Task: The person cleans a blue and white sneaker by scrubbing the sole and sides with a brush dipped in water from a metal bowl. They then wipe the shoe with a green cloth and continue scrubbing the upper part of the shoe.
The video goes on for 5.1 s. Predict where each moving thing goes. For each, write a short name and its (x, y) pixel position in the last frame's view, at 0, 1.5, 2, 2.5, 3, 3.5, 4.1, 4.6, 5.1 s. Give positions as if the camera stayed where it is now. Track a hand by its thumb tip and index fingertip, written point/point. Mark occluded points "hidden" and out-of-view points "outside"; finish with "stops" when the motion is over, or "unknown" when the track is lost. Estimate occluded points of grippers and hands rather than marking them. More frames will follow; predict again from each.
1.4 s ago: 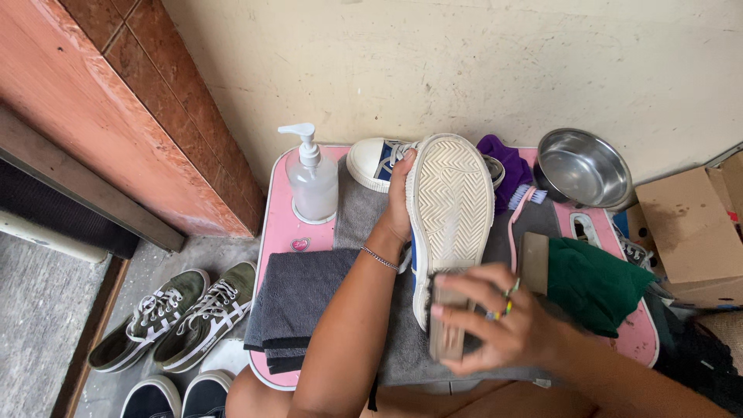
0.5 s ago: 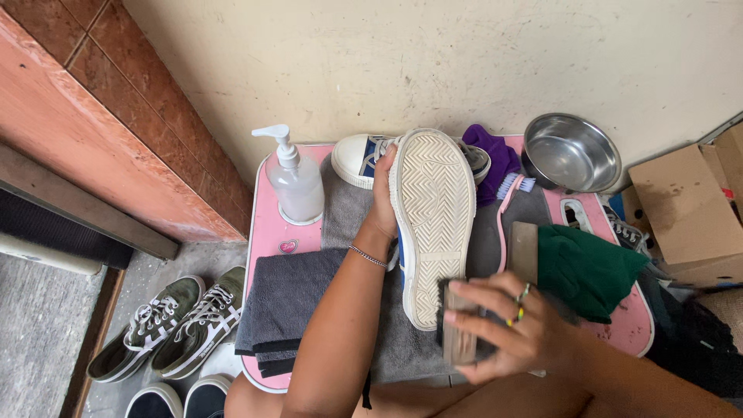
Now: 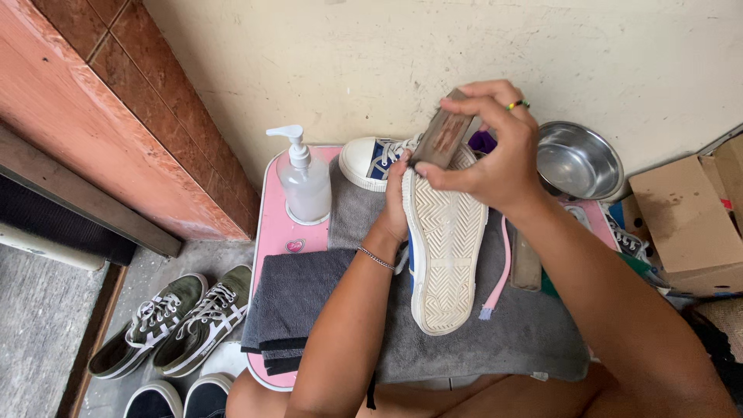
blue and white sneaker: (445, 238) (433, 219) (434, 221) (434, 238) (431, 214) (432, 218) (426, 193) (426, 216) (433, 220)
wooden brush with black bristles: (442, 134) (482, 234) stops
green cloth: (633, 267) (573, 268) (604, 231) (403, 136) (419, 266) (520, 175) (399, 216) (428, 336) (566, 254)
left hand: (397, 151)/(430, 160) (391, 147)/(439, 137) (391, 148)/(408, 159) (381, 141)/(417, 135) (389, 143)/(435, 135) (397, 134)/(445, 124) (387, 138)/(435, 130) (379, 144)/(428, 134) (388, 149)/(411, 153)
right hand: (419, 170)/(443, 105) (560, 284)/(581, 256) (622, 227)/(625, 224) (408, 145)/(416, 113) (431, 291)/(439, 287) (539, 180)/(559, 166) (418, 231)/(408, 218) (446, 352)/(440, 339) (556, 248)/(585, 231)

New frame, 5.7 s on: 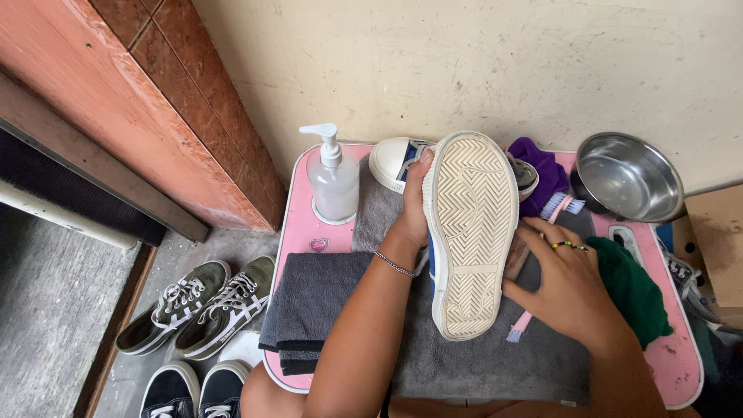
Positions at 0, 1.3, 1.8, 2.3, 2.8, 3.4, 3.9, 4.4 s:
blue and white sneaker: (469, 233) (477, 238) (476, 241) (471, 245) (459, 245) (463, 283) (473, 286) (472, 288)
wooden brush with black bristles: (515, 257) (515, 257) (515, 257) (515, 257) (515, 257) (629, 227) (680, 162) (626, 165)
left hand: (429, 155)/(452, 165) (448, 155)/(477, 162) (466, 168)/(490, 167) (444, 182)/(467, 173) (467, 162)/(490, 150) (511, 188)/(485, 171) (512, 189)/(534, 199) (507, 190)/(514, 187)
right hand: (502, 284)/(511, 231) (515, 292)/(514, 241) (497, 300)/(513, 238) (513, 304)/(528, 231) (506, 304)/(512, 235) (604, 254)/(660, 208) (649, 159)/(692, 141) (595, 157)/(647, 169)

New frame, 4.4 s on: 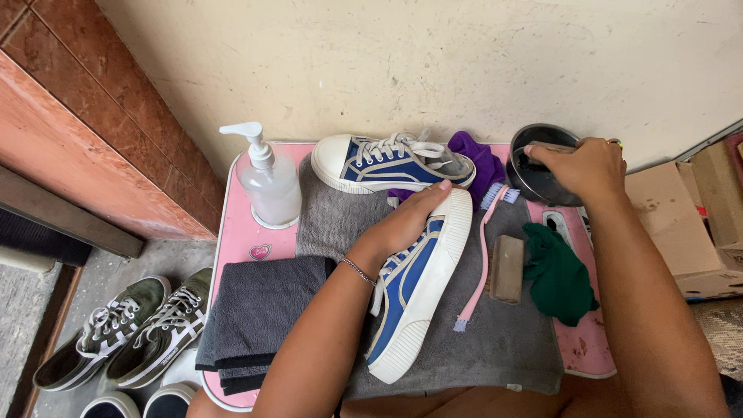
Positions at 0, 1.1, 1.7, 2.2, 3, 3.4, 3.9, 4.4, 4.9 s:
wooden brush with black bristles: (550, 156) (570, 155) (574, 161) (475, 176) (479, 199) (446, 270) (446, 273) (441, 259) (429, 296)
left hand: (445, 185)/(455, 181) (446, 183)/(453, 178) (451, 187)/(462, 184) (448, 187)/(464, 190) (442, 189)/(458, 193) (457, 189)/(467, 197) (457, 194)/(466, 205) (455, 196)/(463, 203) (457, 195)/(465, 191)
right hand: (526, 149)/(572, 158) (544, 168)/(585, 131) (557, 167)/(593, 139) (462, 198)/(478, 150) (461, 238)/(484, 167) (432, 309)/(436, 238) (435, 304)/(452, 240) (427, 287)/(439, 227) (422, 336)/(422, 266)

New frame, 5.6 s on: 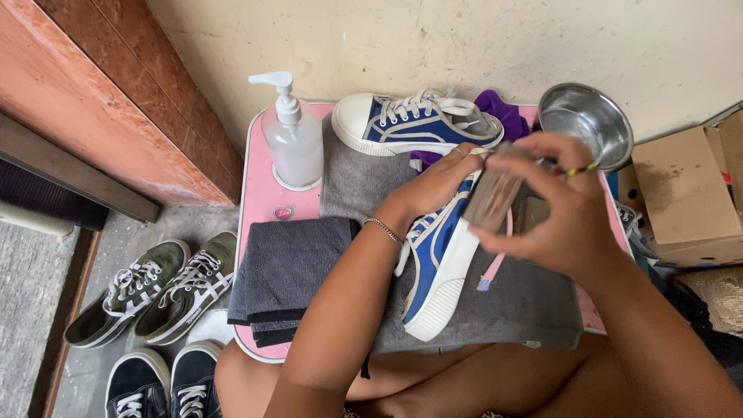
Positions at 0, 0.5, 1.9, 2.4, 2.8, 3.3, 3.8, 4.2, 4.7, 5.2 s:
wooden brush with black bristles: (495, 190) (458, 260) (438, 319) (438, 338) (474, 241) (506, 187) (517, 167) (502, 177) (507, 174) (501, 130)
left hand: (482, 155)/(495, 160) (485, 153)/(492, 156) (488, 154)/(489, 148) (487, 154)/(491, 164) (488, 154)/(486, 146) (486, 156)/(495, 164) (489, 151)/(497, 160) (480, 151)/(499, 152) (484, 144)/(501, 152) (479, 135)/(482, 140)
right hand: (478, 229)/(495, 161) (445, 293)/(450, 229) (425, 355)/(434, 290) (431, 366)/(421, 305) (456, 272)/(466, 211) (486, 218)/(498, 158) (502, 200)/(514, 137) (496, 215)/(486, 151) (484, 210)/(507, 143) (487, 149)/(500, 100)

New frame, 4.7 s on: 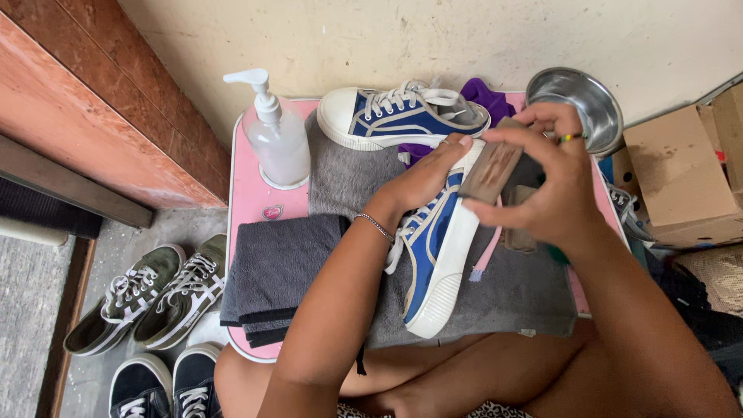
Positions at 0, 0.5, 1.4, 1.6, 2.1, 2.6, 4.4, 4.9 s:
wooden brush with black bristles: (491, 165) (486, 121) (497, 202) (493, 155) (493, 124) (541, 177) (498, 184) (498, 184)
left hand: (469, 136)/(487, 144) (462, 127)/(468, 132) (469, 134)/(464, 137) (477, 125)/(469, 130) (479, 149)/(478, 142) (473, 151)/(478, 161) (464, 136)/(477, 145) (463, 131)/(471, 135)
right hand: (468, 203)/(488, 134) (471, 141)/(483, 91) (478, 247)/(482, 175) (473, 187)/(480, 120) (472, 141)/(491, 94) (524, 194)/(541, 148) unknown

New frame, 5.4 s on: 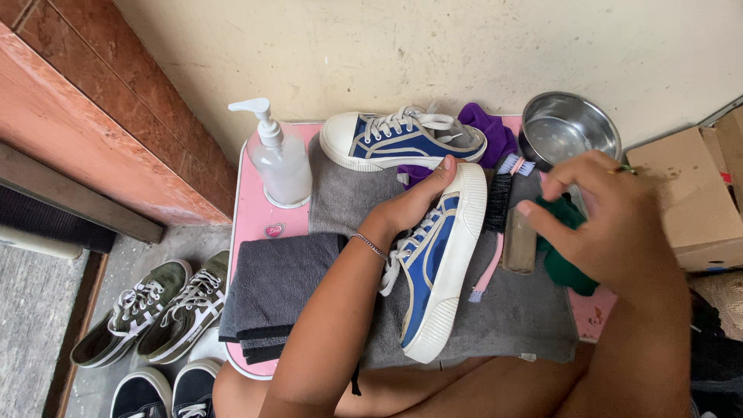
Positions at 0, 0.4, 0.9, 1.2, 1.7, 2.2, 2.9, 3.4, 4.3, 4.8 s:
wooden brush with black bristles: (498, 202) (498, 208) (523, 167) (488, 161) (483, 163) (489, 150) (497, 168) (476, 280) (486, 218) (493, 207)
left hand: (450, 156)/(478, 166) (452, 153)/(487, 176) (454, 155)/(484, 167) (459, 146)/(502, 165) (455, 141)/(500, 165) (457, 144)/(499, 170) (461, 145)/(498, 176) (448, 152)/(474, 162) (456, 158)/(478, 159) (462, 150)/(491, 164)
right hand: (529, 212)/(553, 207) (479, 236)/(482, 177) (515, 198)/(532, 144) (495, 185)/(502, 138) (476, 203)/(501, 144) (480, 173)/(503, 127) (483, 210)/(503, 152) (479, 321)/(478, 263) (480, 260)/(492, 204) (473, 245)/(504, 194)

